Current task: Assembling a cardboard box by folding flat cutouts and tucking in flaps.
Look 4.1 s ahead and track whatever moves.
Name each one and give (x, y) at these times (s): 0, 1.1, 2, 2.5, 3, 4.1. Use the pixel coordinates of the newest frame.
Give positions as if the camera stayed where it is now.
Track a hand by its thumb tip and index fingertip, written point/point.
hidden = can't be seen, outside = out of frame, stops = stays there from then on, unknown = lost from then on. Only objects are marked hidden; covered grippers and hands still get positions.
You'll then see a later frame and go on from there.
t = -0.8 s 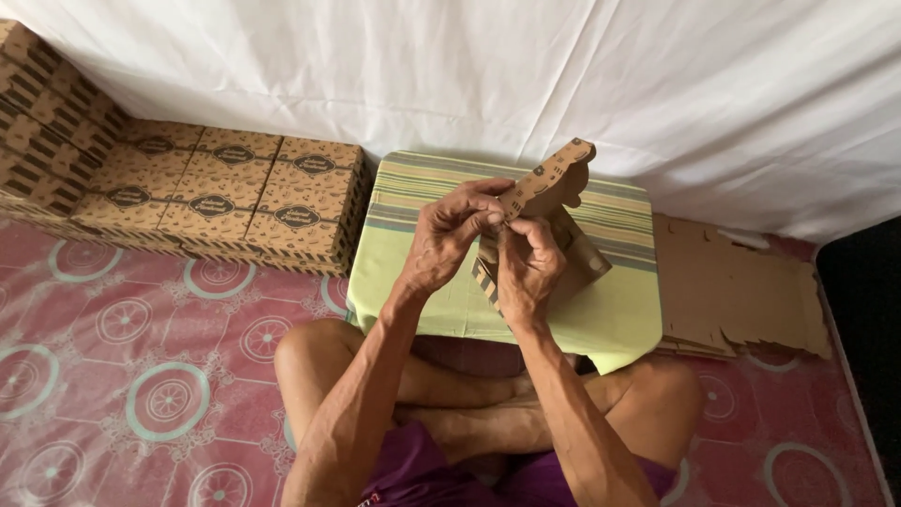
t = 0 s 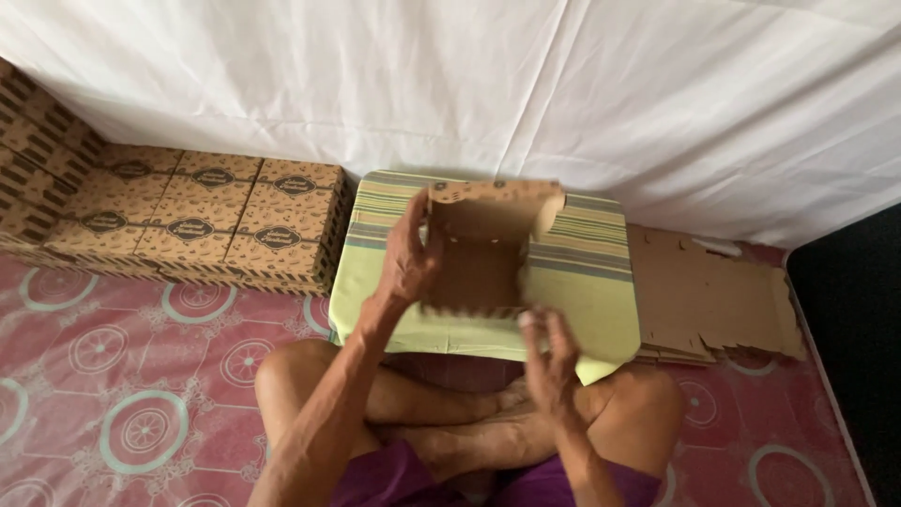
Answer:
open printed cardboard box: (481, 248) (473, 236) (453, 232) stops
left hand: (443, 221)/(442, 186) (412, 212)/(397, 195) (523, 218)/(521, 218) stops
right hand: (524, 315)/(527, 308) (536, 218)/(561, 202) (541, 219)/(543, 217) (533, 223)/(534, 221) (529, 225)/(532, 220) (536, 233)/(538, 227)

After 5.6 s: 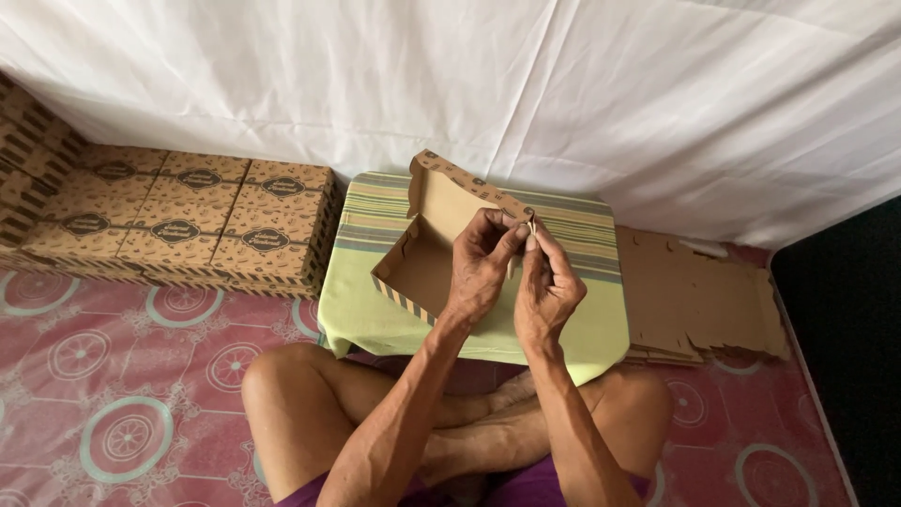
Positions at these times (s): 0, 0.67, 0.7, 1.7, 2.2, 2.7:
open printed cardboard box: (446, 239) (447, 244) (447, 244) (479, 242) stops
left hand: (526, 229)/(521, 229) (524, 223)/(509, 219) (524, 223)/(508, 218) (419, 183)/(426, 192) (420, 193)/(423, 203) (421, 189)/(413, 206)
right hand: (536, 244)/(535, 228) (530, 245)/(538, 224) (529, 244)/(537, 223) (557, 188)/(553, 183) (554, 186)/(549, 187) (549, 186)/(545, 193)

